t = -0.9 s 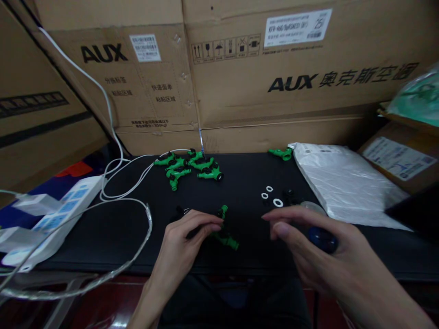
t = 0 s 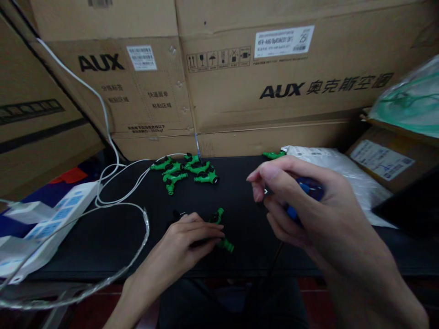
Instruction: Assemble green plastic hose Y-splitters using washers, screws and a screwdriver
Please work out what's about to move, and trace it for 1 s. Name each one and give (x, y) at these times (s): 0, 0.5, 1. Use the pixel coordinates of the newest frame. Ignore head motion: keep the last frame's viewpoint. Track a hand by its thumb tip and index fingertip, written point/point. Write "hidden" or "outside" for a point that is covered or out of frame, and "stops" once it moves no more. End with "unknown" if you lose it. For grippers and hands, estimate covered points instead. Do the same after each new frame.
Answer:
blue-handled screwdriver: (298, 206) (281, 157) (260, 158)
right hand: (257, 162)/(253, 186) (262, 67)/(250, 121) (225, 55)/(231, 121)

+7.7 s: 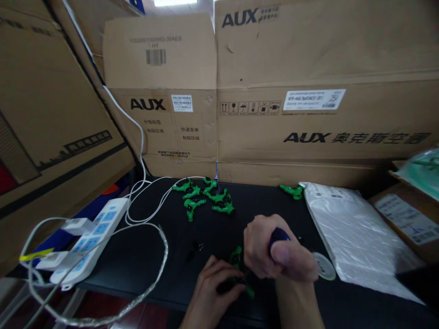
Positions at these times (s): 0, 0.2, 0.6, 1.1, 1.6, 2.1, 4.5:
blue-handled screwdriver: (276, 241) (278, 247) (286, 262) (274, 248) (276, 238) (288, 271) (256, 229)
right hand: (264, 242)/(261, 269) (280, 221)/(268, 230) (302, 299)/(287, 328) (278, 226)/(259, 233) (256, 223)/(249, 241) (291, 301)/(271, 317) (244, 223)/(239, 232)

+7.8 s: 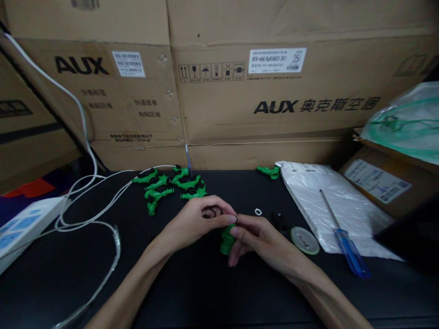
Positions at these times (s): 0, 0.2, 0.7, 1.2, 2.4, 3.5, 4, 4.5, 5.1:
green plastic Y-splitter: (228, 238) (228, 236) (229, 237) (228, 235) (235, 228) (286, 189) (267, 203) (243, 223) (248, 231)
small black O-ring: (234, 219) (234, 218) (233, 221) (232, 220) (235, 231) hidden hidden hidden hidden
left hand: (236, 219)/(234, 217) (236, 219)/(232, 218) (234, 222)/(232, 223) (234, 218)/(232, 211) (242, 219)/(244, 227) (234, 208)/(236, 208) (256, 233)/(258, 229) (237, 193)/(234, 194) (251, 207)/(249, 210)
right hand: (228, 229)/(222, 233) (229, 230)/(221, 232) (229, 231)/(220, 234) (232, 219)/(219, 232) (237, 222)/(238, 248) (290, 193)/(276, 190) (279, 190)/(263, 193) (243, 213)/(234, 206) (249, 214)/(237, 214)

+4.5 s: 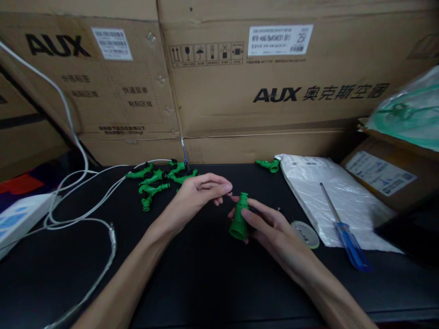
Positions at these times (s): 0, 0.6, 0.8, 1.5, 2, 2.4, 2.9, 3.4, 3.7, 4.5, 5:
green plastic Y-splitter: (240, 219) (246, 227) (247, 228) (250, 222) (253, 219) (254, 212) (233, 215) (198, 262) (202, 260) stops
large white washer: (267, 224) (267, 224) (267, 224) (267, 224) (267, 224) (267, 224) (267, 224) (267, 224) (267, 223) (209, 255) (211, 256)
small black O-ring: (230, 193) hidden hidden hidden (253, 213) hidden hidden hidden hidden hidden hidden
left hand: (234, 188)/(231, 189) (250, 202)/(247, 205) (250, 203)/(252, 203) (255, 203)/(269, 204) (253, 207)/(267, 204) (254, 202)/(265, 193) (233, 183)/(237, 188) (183, 229)/(199, 225) (192, 231)/(206, 224) (196, 237)/(210, 233) (199, 238)/(213, 235)
right hand: (241, 208)/(231, 201) (247, 209)/(235, 209) (249, 210)/(236, 207) (254, 205)/(236, 206) (256, 209)/(240, 216) (262, 202)/(244, 213) (239, 220)/(237, 189) (265, 226)/(259, 218) (265, 226)/(259, 220) (226, 277)/(205, 264) (232, 287)/(210, 272)

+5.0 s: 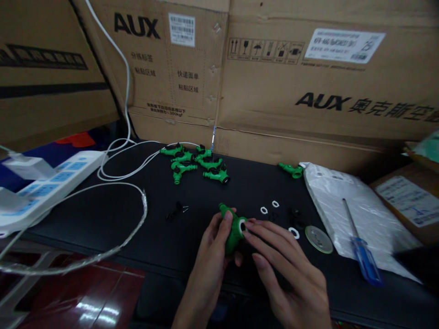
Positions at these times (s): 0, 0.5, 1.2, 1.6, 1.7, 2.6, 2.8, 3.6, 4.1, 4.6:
green plastic Y-splitter: (233, 229) (235, 231) (232, 230) (233, 232) (237, 233) (238, 235) stops
large white washer: (242, 227) (245, 229) (242, 230) (244, 233) (249, 233) hidden hidden hidden hidden hidden
black threaded adapter: (299, 224) (299, 224) (299, 224) (297, 221) (297, 229) (252, 247) (256, 246) (255, 247) stops
left hand: (234, 210)/(238, 215) (237, 213)/(240, 214) (232, 210)/(234, 211) (234, 212)/(234, 211) (237, 214)/(236, 212) (247, 223)/(242, 218) (250, 224)/(245, 219) (250, 226)/(246, 221) stops
right hand: (257, 255)/(244, 236) (260, 249)/(243, 234) (307, 232)/(306, 222) (301, 226)/(304, 219) (295, 234)/(296, 220) (262, 256)/(258, 245) (270, 258)/(259, 246) (265, 255)/(257, 247) (271, 264)/(256, 248) (266, 263)/(263, 246)

